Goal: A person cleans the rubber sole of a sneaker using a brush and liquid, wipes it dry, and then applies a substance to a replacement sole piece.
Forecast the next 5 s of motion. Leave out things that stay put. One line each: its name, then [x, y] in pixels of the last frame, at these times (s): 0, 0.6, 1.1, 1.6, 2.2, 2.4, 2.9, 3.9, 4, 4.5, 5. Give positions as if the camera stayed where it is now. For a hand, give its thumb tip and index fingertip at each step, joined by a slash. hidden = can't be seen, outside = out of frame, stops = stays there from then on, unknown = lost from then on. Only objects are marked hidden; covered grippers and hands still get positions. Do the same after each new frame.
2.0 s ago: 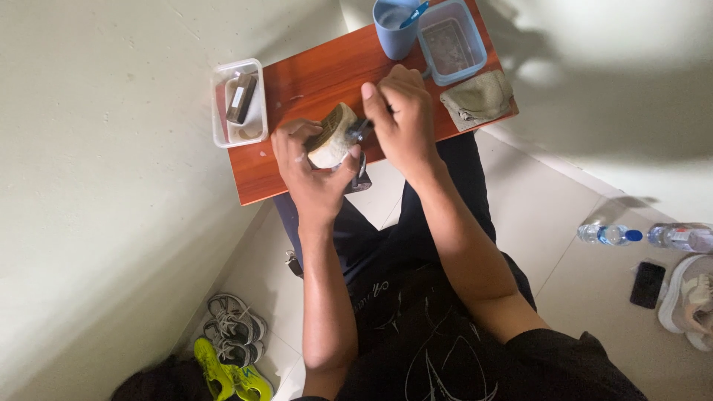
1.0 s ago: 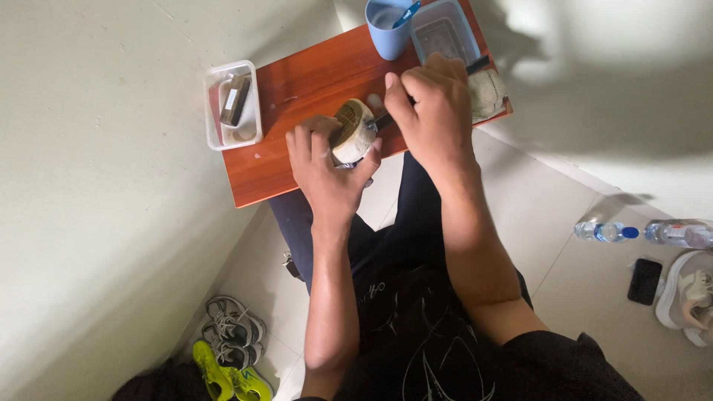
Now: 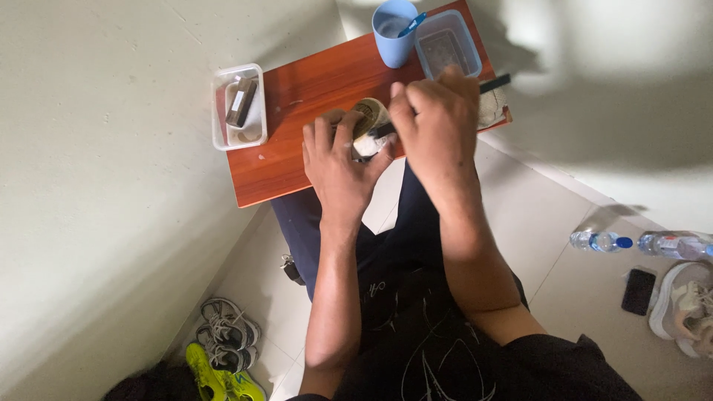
dark sneaker with cream rubber sole: [370, 129] [340, 134] [337, 135] [339, 141] [336, 141] [331, 139] [331, 128] [317, 50] [318, 51] [322, 49] [331, 39]
black long-handled brush: [439, 107] [400, 110] [397, 108] [368, 129] [357, 132] [364, 115] [366, 110] [439, 3] [435, 16] [402, 11] outside
left hand: [399, 140]/[357, 115] [376, 143]/[330, 118] [362, 145]/[322, 116] [366, 149]/[331, 133] [356, 143]/[320, 127] [353, 142]/[318, 126] [354, 134]/[317, 116] [341, 74]/[304, 55] [343, 76]/[304, 59] [349, 76]/[319, 60] [356, 67]/[322, 46]
right hand: [397, 87]/[410, 119] [354, 103]/[373, 132] [360, 98]/[377, 127] [369, 84]/[385, 129] [359, 89]/[373, 133] [368, 87]/[379, 128] [371, 79]/[378, 120] outside/[407, 6] [417, 21]/[415, 24] outside [452, 149]/[465, 102]

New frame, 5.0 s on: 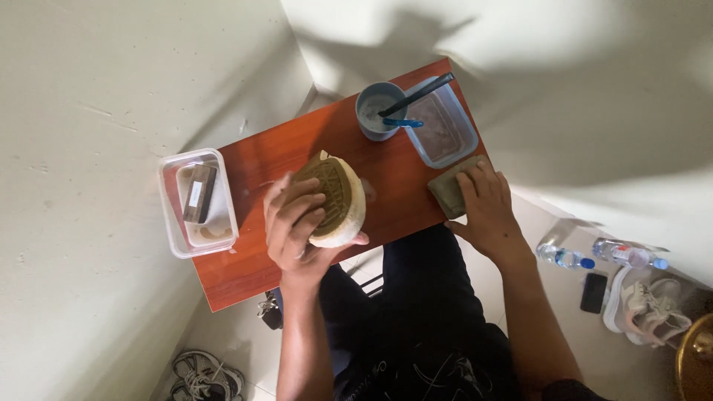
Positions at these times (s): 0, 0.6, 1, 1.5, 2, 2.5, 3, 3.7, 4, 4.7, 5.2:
dark sneaker with cream rubber sole: [335, 200] [309, 214] [308, 219] [324, 206] [344, 191] [349, 167] [314, 141] [309, 150] [300, 161] [291, 186] [297, 182]
olive green folded cloth: [458, 187] [459, 199] [422, 208] [369, 158] [385, 162] [379, 165] [340, 185] [339, 194] [335, 205] [330, 143] [315, 185]
left hand: [369, 233]/[327, 215] [325, 256]/[279, 233] [324, 265]/[283, 242] [346, 237]/[312, 203] [356, 213]/[338, 183] [361, 188]/[339, 159] [328, 170]/[297, 143] [314, 173]/[287, 147] [312, 176]/[275, 153] [309, 195]/[263, 178] [313, 190]/[268, 164]
right hand: [448, 224]/[459, 176] [463, 217]/[451, 190] [433, 222]/[424, 200] [372, 162]/[366, 138] [394, 168]/[384, 147] [397, 177]/[381, 149] [345, 195]/[326, 179] [340, 210]/[323, 200] [339, 216]/[324, 217] [340, 143]/[337, 112] [331, 196]/[322, 171]

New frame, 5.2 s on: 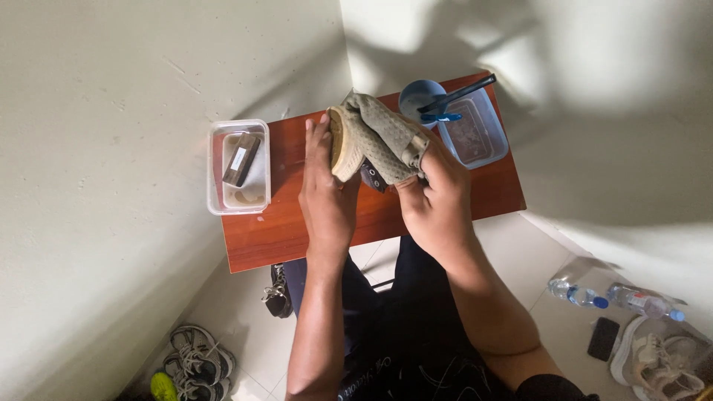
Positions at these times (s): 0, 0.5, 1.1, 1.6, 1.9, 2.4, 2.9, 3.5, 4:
dark sneaker with cream rubber sole: [349, 148] [343, 123] [333, 149] [337, 171] [346, 181] [368, 177] [379, 171] stops
black long-handled brush: [457, 95] [457, 95] [457, 95] [457, 95] [457, 95] [457, 95] [441, 106] [456, 116] [465, 115]
olive green folded cloth: [384, 137] [350, 170] [463, 198] [462, 206] [461, 207] [460, 200] stops
left hand: [360, 160]/[329, 126] [342, 143]/[319, 109] [342, 165]/[310, 127] [337, 182]/[319, 152] [355, 195]/[333, 161] [376, 186]/[356, 159] [385, 190]/[365, 156] [390, 179]/[373, 152] [390, 180]/[370, 154]
right hand: [389, 156]/[388, 130] [354, 176]/[347, 155] [479, 189]/[500, 175] [472, 198]/[485, 192] [474, 197]/[488, 191] [465, 162]/[463, 149] [465, 116]/[451, 96] [482, 133]/[483, 126] [484, 136]/[482, 128]

